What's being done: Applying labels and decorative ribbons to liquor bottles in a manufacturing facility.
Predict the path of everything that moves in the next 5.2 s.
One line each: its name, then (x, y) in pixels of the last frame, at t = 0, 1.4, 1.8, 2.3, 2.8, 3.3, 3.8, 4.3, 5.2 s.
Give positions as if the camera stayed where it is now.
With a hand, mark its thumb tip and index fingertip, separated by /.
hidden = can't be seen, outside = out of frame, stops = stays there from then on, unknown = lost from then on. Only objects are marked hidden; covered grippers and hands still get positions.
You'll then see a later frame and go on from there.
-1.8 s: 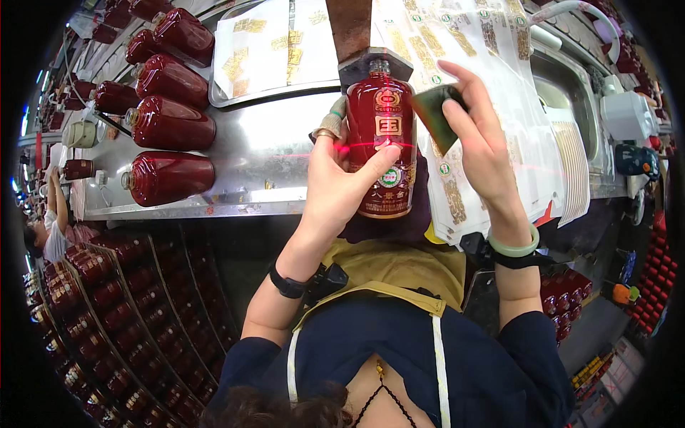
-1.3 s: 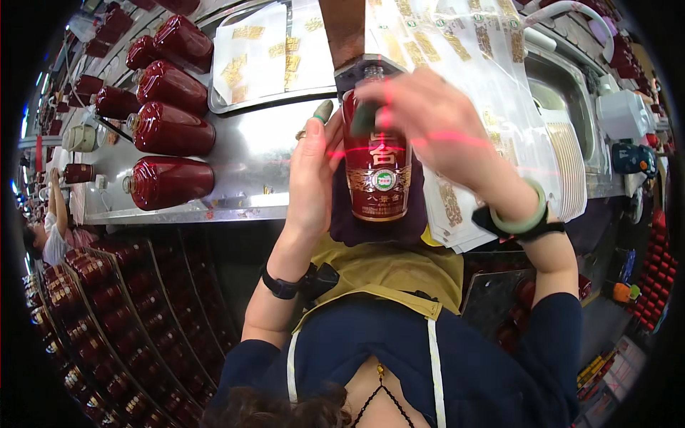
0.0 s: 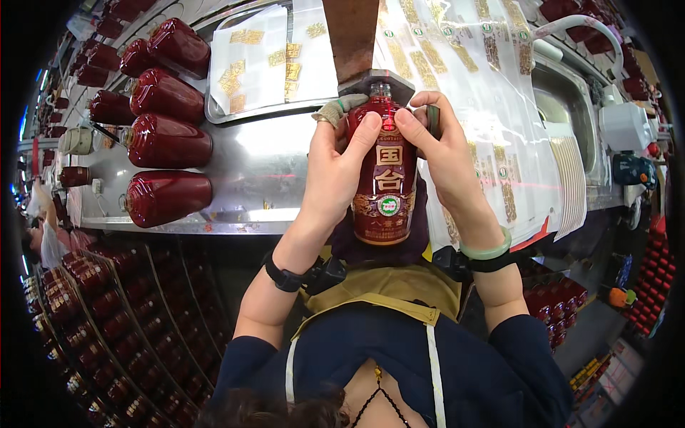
dark green squeegee: (432, 120) (450, 135) (385, 137) (388, 132) (377, 182) (364, 232) (449, 124) (436, 124) (449, 125)
left hand: (373, 113)/(369, 103) (379, 229)/(389, 156) (326, 236)/(353, 149) (262, 179)/(309, 117) unknown
right hand: (395, 115)/(405, 106) (474, 95)/(432, 94) (424, 143)/(409, 134) (415, 147)/(403, 141) (375, 218)/(363, 211) (396, 233)/(376, 240) (457, 111)/(462, 91) (434, 110)/(445, 93) (457, 109)/(462, 91)

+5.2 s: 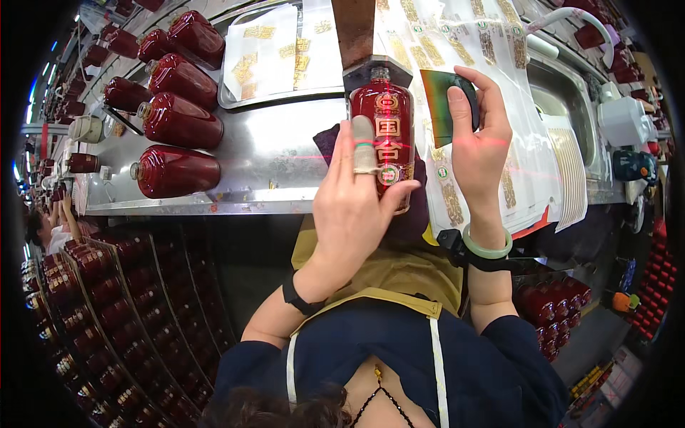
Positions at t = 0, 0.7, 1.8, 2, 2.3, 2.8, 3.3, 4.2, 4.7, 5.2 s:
dark green squeegee: (445, 105) (441, 90) (394, 142) (423, 121) (438, 110) hidden hidden (404, 178) (440, 180) (419, 165)
left hand: (413, 188)/(363, 131) (425, 208)/(371, 132) (363, 109)/(358, 88) (368, 101)/(365, 85) (370, 100)/(370, 87) (311, 94)/(359, 88) (293, 112)/(339, 101) (372, 254)/(351, 158) (371, 207)/(350, 151) (377, 195)/(346, 138)
right hand: (452, 89)/(456, 74) (449, 88)/(450, 65) (407, 145)/(400, 127) (424, 110)/(433, 89) (438, 93)/(444, 83) (381, 169)/(374, 163) (366, 216)/(353, 208) (412, 206)/(395, 200) (439, 180)/(451, 163) (421, 157)/(433, 136)

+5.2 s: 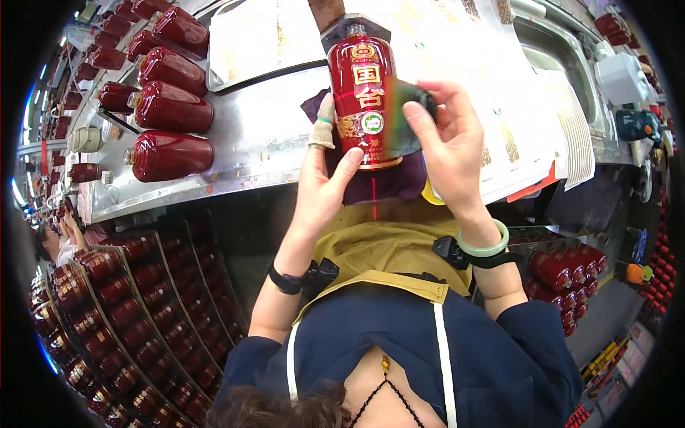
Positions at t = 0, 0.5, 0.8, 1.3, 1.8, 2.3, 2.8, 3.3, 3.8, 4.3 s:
dark green squeegee: (407, 116) (405, 128) (405, 128) (443, 102) (462, 88) (463, 91) (482, 108) (471, 109) (431, 98) (422, 88)
small square gold label: hidden hidden hidden hidden hidden hidden hidden (301, 53) (373, 97) (373, 94)
left hand: (367, 152)/(331, 100) (372, 163)/(336, 105) (370, 164)/(348, 111) (382, 169)/(349, 107) (379, 169)/(356, 110) (324, 113)/(292, 70) (270, 35)/(267, 30) (287, 50)/(266, 11) (361, 88)/(316, 55) (354, 75)/(334, 51)
right hand: (407, 106)/(417, 85) (408, 116)/(412, 100) (412, 112)/(418, 97) (443, 100)/(455, 82) (464, 94)/(476, 78) (470, 91)/(473, 73) (449, 104)/(460, 82) (431, 103)/(448, 79) (387, 97)/(399, 60) (380, 83)/(391, 55)

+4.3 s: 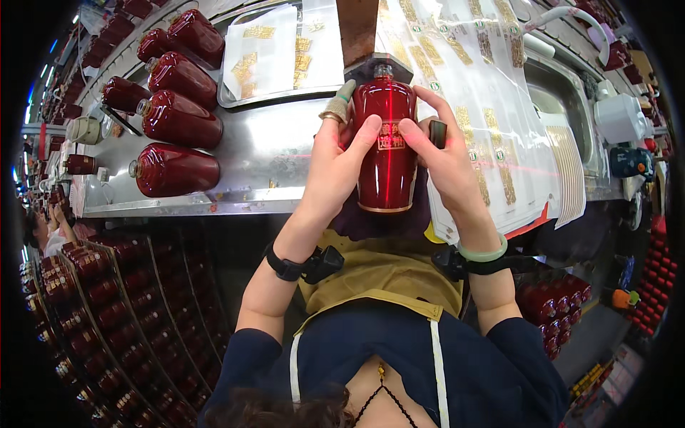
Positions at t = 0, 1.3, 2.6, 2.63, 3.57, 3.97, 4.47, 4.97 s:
dark green squeegee: (437, 134) (437, 132) (438, 132) (438, 132) (411, 182) (410, 181) (436, 132) (434, 132)
left hand: (376, 116)/(355, 85) (373, 120)/(362, 95) stops
right hand: (399, 126)/(410, 96) (398, 120)/(410, 94) (397, 124)/(409, 95) (397, 124)/(409, 95) (411, 167)/(412, 147) (410, 165)/(413, 147) (404, 125)/(411, 119) (400, 129)/(412, 123)

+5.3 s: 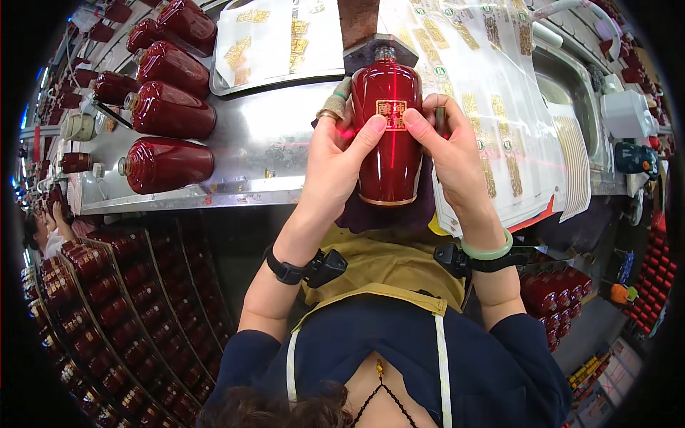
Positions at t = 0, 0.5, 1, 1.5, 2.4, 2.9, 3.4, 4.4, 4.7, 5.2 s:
red bottle with gold labels: (386, 128) (386, 129) (384, 130) (384, 130) (395, 131) (493, 215) (550, 296) hidden hidden hidden
dark green squeegee: (440, 119) (427, 110) (356, 80) (404, 70) (470, 57) (507, 118) (566, 320) (544, 257) (509, 188) (466, 160)
plain red bottle: (168, 165) (168, 165) (168, 165) (168, 165) (168, 165) (168, 165) (168, 165) (168, 165) (164, 165) (207, 161)
left hand: (383, 116)/(361, 80) (392, 122)/(369, 88) (267, 116)/(297, 88) (270, 120)/(309, 92) (363, 99)/(354, 85) (441, 201)/(436, 133) (516, 253)/(556, 179) (456, 197)/(461, 143) (185, 144)/(132, 178) (179, 157)/(181, 134)
right hand: (404, 115)/(416, 111) (432, 104)/(420, 67) (382, 88)/(375, 80) (427, 93)/(413, 85) (469, 58)/(474, 37) (478, 122)/(483, 104) (564, 301)/(565, 295) (537, 238)/(523, 221) (496, 169)/(464, 152) (435, 151)/(411, 125)

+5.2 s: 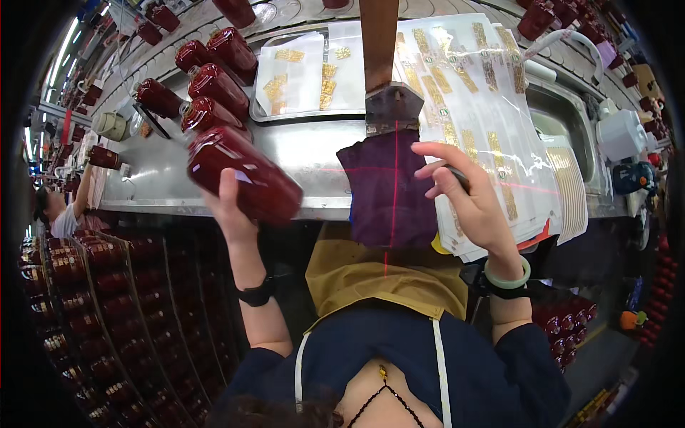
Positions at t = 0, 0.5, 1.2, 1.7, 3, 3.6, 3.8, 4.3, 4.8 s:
dark green squeegee: (457, 179) (438, 171) (422, 206) hidden hidden hidden hidden hidden hidden
plain red bottle: (244, 174) (400, 169) (393, 163) (395, 159) (388, 162) (392, 163) (389, 162) (403, 168) (403, 168)
long gold decal strip: (459, 67) (459, 67) (459, 67) (459, 67) (459, 67) (462, 69) (457, 71) (464, 82) (466, 84)
left hand: (224, 165)/(225, 148) (379, 125)/(401, 134) (377, 137)/(379, 125) (411, 155)/(385, 123) (412, 169)/(385, 126) (409, 172)/(382, 127) (407, 169)/(383, 129) (368, 91)/(368, 81) (397, 89)/(398, 74)
right hand: (432, 173)/(414, 153) (417, 161)/(429, 130) (402, 221)/(418, 153) (423, 188)/(418, 153) (495, 149)/(486, 134) (478, 108)/(463, 87) (480, 108)/(465, 95) (506, 133)/(490, 118) (506, 137)/(491, 119)

